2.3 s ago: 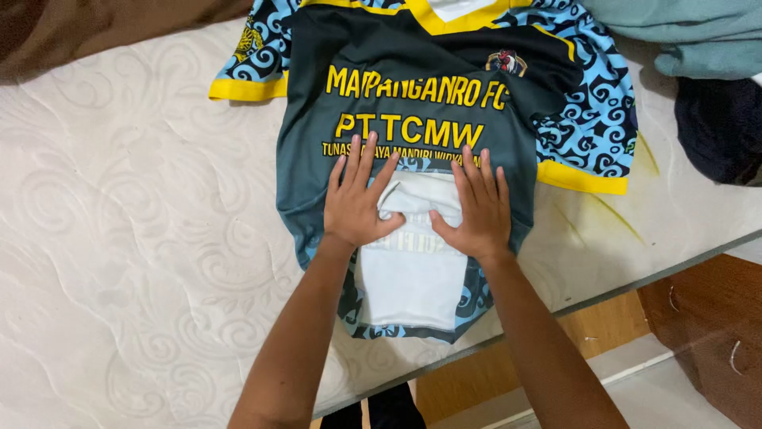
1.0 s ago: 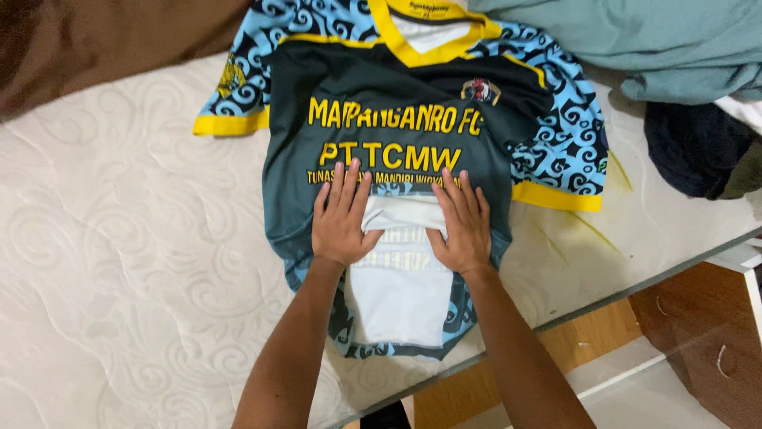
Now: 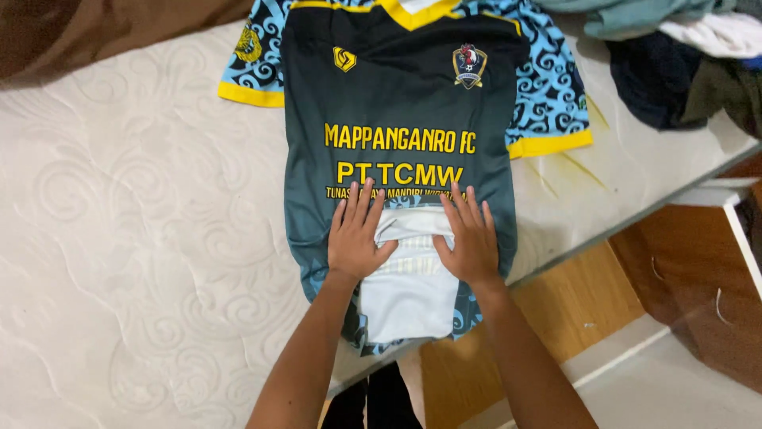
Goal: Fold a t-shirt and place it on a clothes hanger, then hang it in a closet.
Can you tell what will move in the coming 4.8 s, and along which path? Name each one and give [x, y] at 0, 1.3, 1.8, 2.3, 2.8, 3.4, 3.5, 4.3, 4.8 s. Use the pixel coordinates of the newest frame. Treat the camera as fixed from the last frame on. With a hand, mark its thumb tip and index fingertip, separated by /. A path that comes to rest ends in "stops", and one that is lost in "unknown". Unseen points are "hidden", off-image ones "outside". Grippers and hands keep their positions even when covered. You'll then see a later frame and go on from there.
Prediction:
black, blue and yellow football jersey: [402, 149] [397, 146] [400, 144] [402, 154] [402, 187] [406, 211] [405, 213] [414, 210] [417, 208]
left hand: [393, 240]/[381, 190] [336, 194]/[348, 154] [384, 207]/[380, 168] [401, 221]/[408, 192] [400, 265]/[411, 236] [383, 312]/[392, 283] [376, 295]/[379, 258] [374, 241]/[372, 197] [374, 238]/[374, 195]
right hand: [436, 236]/[444, 196] [474, 197]/[470, 164] [440, 201]/[452, 157] [435, 208]/[433, 180] [437, 250]/[434, 223] [442, 281]/[447, 253] [444, 273]/[462, 236] [441, 235]/[467, 187] [454, 228]/[469, 189]

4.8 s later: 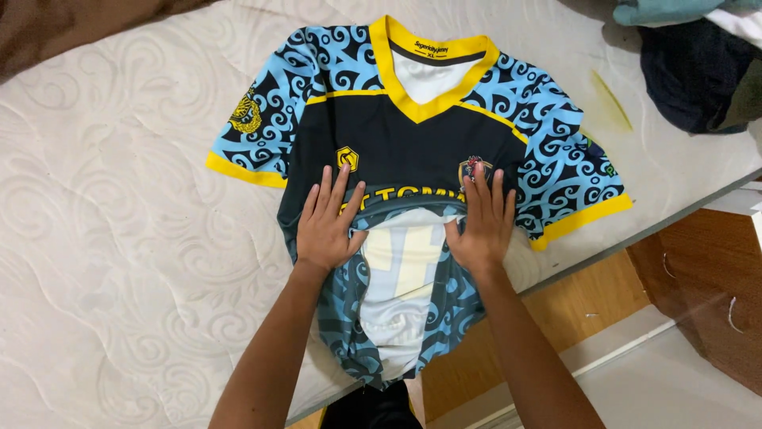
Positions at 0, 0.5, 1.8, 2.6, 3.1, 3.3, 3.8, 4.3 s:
black, blue and yellow football jersey: [411, 197] [409, 198] [403, 205] [400, 191] [389, 191] [394, 201] [397, 207] [396, 209]
left hand: [362, 229]/[362, 182] [363, 229]/[364, 184] [361, 235]/[358, 192] [328, 196]/[339, 156] [347, 192]/[348, 152] [350, 203]/[352, 164] stops
right hand: [451, 218]/[469, 177] [450, 215]/[468, 174] [447, 226]/[460, 182] [459, 193]/[461, 159] [418, 200]/[436, 147] [432, 203]/[438, 161] [433, 209]/[440, 169] [418, 214]/[439, 166]

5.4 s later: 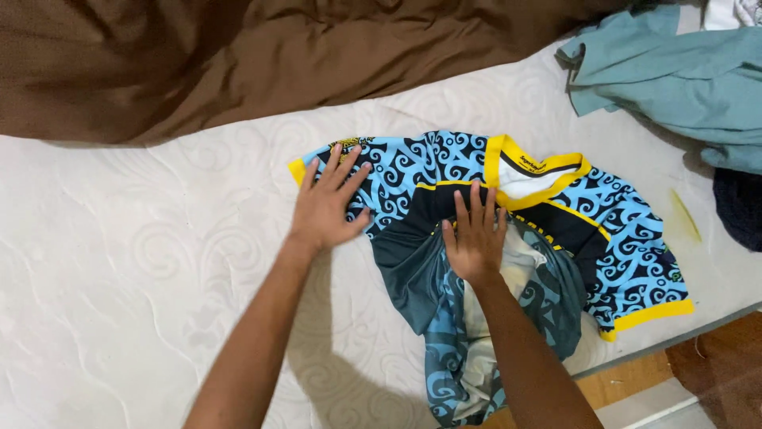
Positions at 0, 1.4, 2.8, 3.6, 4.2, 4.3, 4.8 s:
black, blue and yellow football jersey: [494, 250] [507, 253] [511, 240] [517, 244] [516, 247] [513, 248] [510, 251]
left hand: [366, 214]/[368, 165] [468, 261]/[475, 204] [492, 280]/[491, 208] [494, 210]/[516, 189] [505, 234]/[518, 202] [502, 235]/[517, 202] [496, 238]/[509, 205]
right hand: [445, 224]/[459, 190] [533, 277]/[574, 224] [531, 264]/[569, 207] [575, 224]/[572, 194] [579, 256]/[613, 206] [586, 259]/[621, 213] [538, 245]/[557, 198]

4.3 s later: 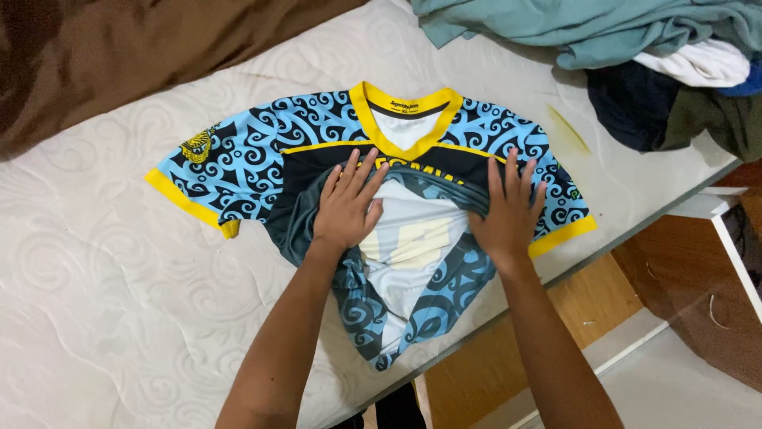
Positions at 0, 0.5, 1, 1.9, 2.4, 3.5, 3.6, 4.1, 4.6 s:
left hand: [378, 201]/[385, 164] [373, 204]/[378, 169] [361, 200]/[373, 161] [367, 216]/[369, 159] [386, 211]/[395, 169] [403, 253]/[403, 215] [408, 242]/[408, 203] [341, 178]/[362, 141] [349, 202]/[372, 166]
right hand: [473, 212]/[493, 159] [416, 206]/[419, 153] [409, 208]/[418, 154] [415, 211]/[422, 158] [428, 209]/[424, 161] [426, 210]/[429, 172] [427, 206]/[429, 168] [460, 176]/[444, 149] [469, 178]/[454, 152]

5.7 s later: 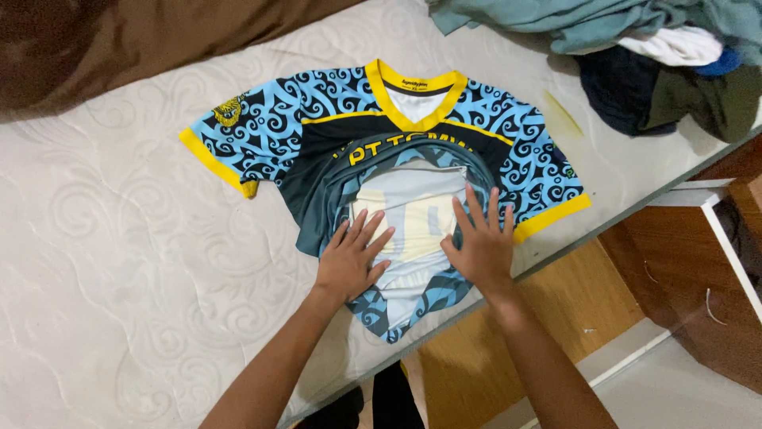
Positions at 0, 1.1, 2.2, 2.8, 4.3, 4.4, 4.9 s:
black, blue and yellow football jersey: [399, 188] [426, 196] stops
left hand: [388, 263]/[394, 229] [353, 415]/[378, 380] unknown
right hand: [446, 239]/[456, 199] [460, 413]/[521, 370] unknown

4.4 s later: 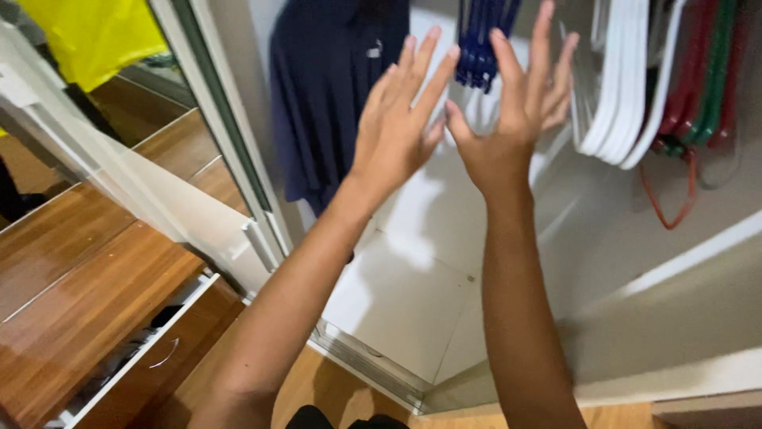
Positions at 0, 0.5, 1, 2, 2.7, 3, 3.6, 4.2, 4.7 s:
dark blue plastic hanger: hidden hidden [474, 31] [433, 31] [214, 122] [95, 189] outside outside outside
left hand: [441, 118]/[452, 48] [457, 78]/[476, 16] [444, 67]/[459, 8] [311, 124]/[305, 71] [108, 262]/[29, 227] [3, 327]/outside outside outside outside
right hand: [455, 108]/[495, 47] [468, 90]/[482, 43] [453, 83]/[464, 14] [330, 113]/[303, 30] [159, 228]/[81, 174] [43, 303]/outside outside outside outside

